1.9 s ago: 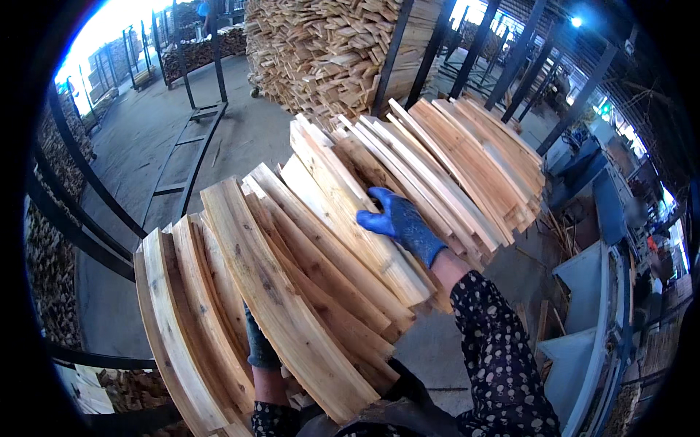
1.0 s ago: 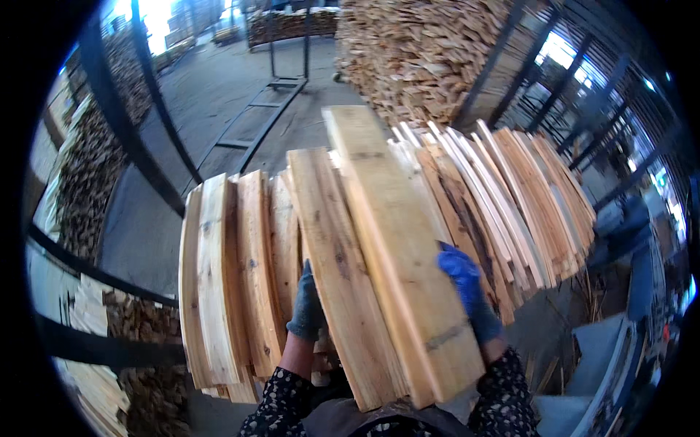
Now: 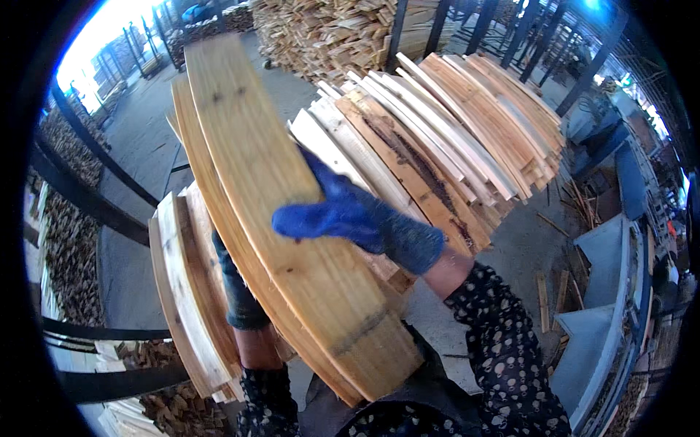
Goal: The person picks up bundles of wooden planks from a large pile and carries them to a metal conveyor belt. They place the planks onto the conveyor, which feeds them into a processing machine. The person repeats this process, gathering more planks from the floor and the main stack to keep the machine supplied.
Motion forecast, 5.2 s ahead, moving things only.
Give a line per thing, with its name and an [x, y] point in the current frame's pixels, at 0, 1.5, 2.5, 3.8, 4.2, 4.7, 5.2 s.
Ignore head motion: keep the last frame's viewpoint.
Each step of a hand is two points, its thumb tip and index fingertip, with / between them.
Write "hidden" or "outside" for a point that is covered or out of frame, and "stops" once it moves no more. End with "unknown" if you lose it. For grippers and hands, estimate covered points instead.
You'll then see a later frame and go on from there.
bundle of wooden planks: [287, 229] [373, 205] [587, 226] [584, 153] [564, 120] [533, 87] [521, 77]
left hand: [222, 239]/[235, 216] [341, 218]/[337, 187] [572, 244]/[562, 234] [588, 150]/[578, 153] [567, 115]/[561, 118] [535, 86]/[531, 89] [522, 74]/[518, 76]
right hand: [275, 224]/[276, 152] [428, 219]/[405, 215] [591, 264]/[581, 256] [594, 166]/[587, 164] [573, 128]/[567, 128] [540, 96]/[535, 92] [526, 79]/[520, 77]

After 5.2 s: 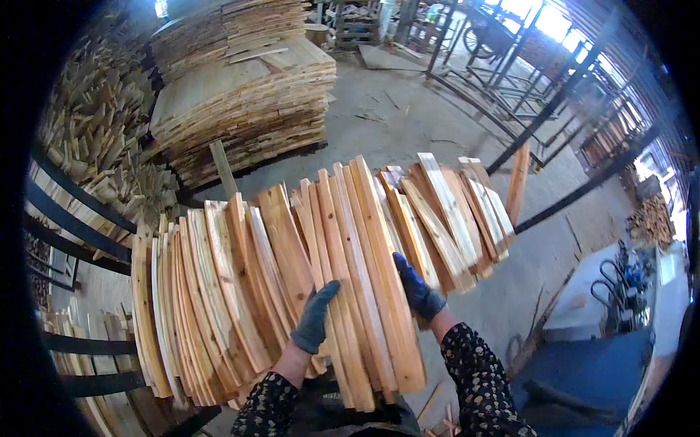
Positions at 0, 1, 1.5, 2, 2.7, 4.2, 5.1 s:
bundle of wooden planks: [359, 279] [355, 237] hidden hidden hidden hidden hidden
left hand: [332, 286]/[336, 279] [375, 272]/[348, 256] [307, 395]/[298, 388] outside unknown
right hand: [394, 275]/[390, 257] [414, 251]/[418, 234] [295, 338]/[284, 329] outside unknown

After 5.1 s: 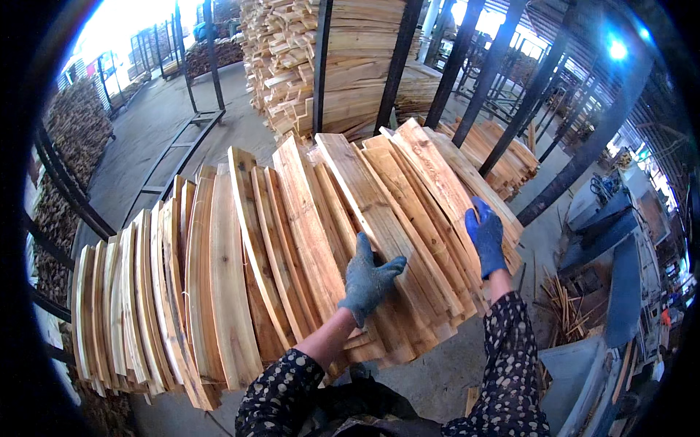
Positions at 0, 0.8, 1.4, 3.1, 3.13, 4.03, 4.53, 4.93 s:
bundle of wide wooden planks: [377, 224] [288, 325] [196, 344] [200, 349] [204, 349] [181, 325] [183, 325] [165, 360]
left hand: [398, 257]/[369, 234] [276, 333]/[281, 293] [184, 346]/[211, 318] [188, 365]/[214, 316] [187, 363]/[215, 315] [193, 345]/[214, 320] [201, 357]/[236, 318] [152, 393]/[181, 328]
right hand: [466, 211]/[472, 197] [313, 349]/[297, 313] [329, 264]/[353, 231] [333, 303]/[340, 260] [335, 300]/[341, 258] [249, 399]/[220, 344] [247, 407]/[221, 353] [247, 436]/[229, 359]

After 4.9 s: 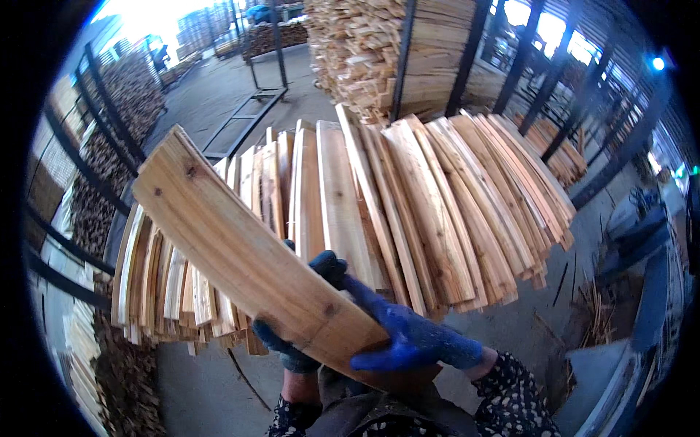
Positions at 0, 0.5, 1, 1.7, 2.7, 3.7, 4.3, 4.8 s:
bundle of wide wooden planks: [273, 279] [311, 291] [309, 283] [317, 297] [310, 280] [270, 320] [284, 313] [318, 288]
left hand: [244, 318]/[290, 252] [284, 304]/[309, 279] [285, 294]/[305, 272] [264, 308]/[255, 274] [294, 303]/[276, 279] [291, 330]/[284, 305] [305, 341]/[298, 317] [332, 316]/[332, 293]
right hand: [356, 365]/[346, 282] [437, 236]/[458, 205] [436, 236]/[446, 215] [424, 253]/[424, 222] [514, 213]/[511, 202] [382, 256]/[402, 203] [426, 234]/[443, 208] [519, 277]/[506, 255]

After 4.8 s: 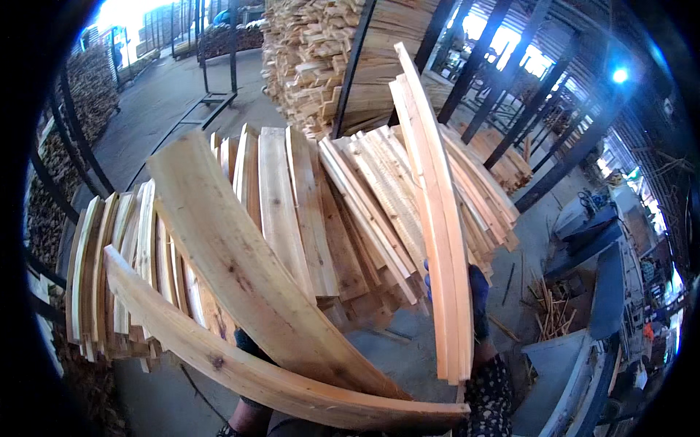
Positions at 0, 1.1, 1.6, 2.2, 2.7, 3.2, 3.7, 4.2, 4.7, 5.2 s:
bundle of wide wooden planks: [262, 295] [466, 402] [462, 355] [498, 322] [515, 300] [545, 240] [521, 174] [490, 164] [485, 162] hidden
right hand: [465, 279]/[451, 258] outside/[518, 425] [503, 417]/[515, 398] [532, 355]/[528, 347] [543, 320]/[535, 315] [558, 256]/[551, 255] [542, 177]/[538, 174] [514, 167]/[512, 163] [513, 180]/[505, 183] [500, 235]/[493, 238]

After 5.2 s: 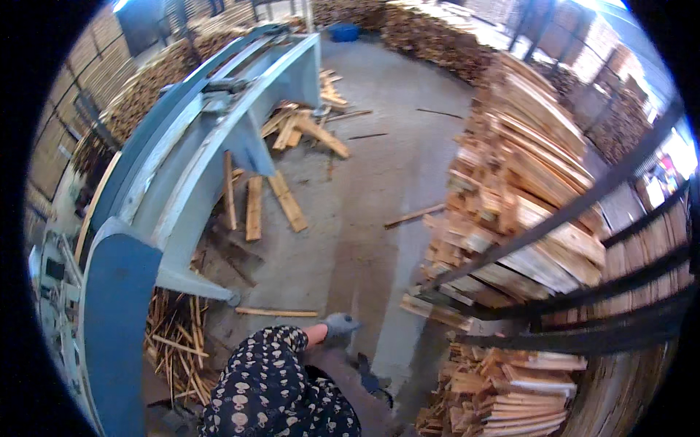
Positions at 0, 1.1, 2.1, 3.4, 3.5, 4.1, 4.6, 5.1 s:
pale wooden plank: [548, 108] [548, 108] [548, 108] [540, 83] [536, 85] stops
plank with dark bark streak: hidden hidden [538, 102] [538, 102] [538, 102] [538, 102] [539, 102] [539, 87]
left hand: [363, 326]/[354, 325] [328, 207]/[325, 208] [513, 92]/[520, 83] [514, 69]/[520, 72] [514, 70]/[518, 76] [515, 69]/[518, 77] [519, 71]/[528, 76] [522, 66]/[528, 78]
right hand: [406, 383]/[406, 377] [409, 157]/[404, 155] [507, 102]/[515, 111] [525, 115]/[535, 130] [524, 117]/[534, 130] [502, 84]/[503, 88] [507, 80]/[509, 84] [507, 64]/[511, 74]

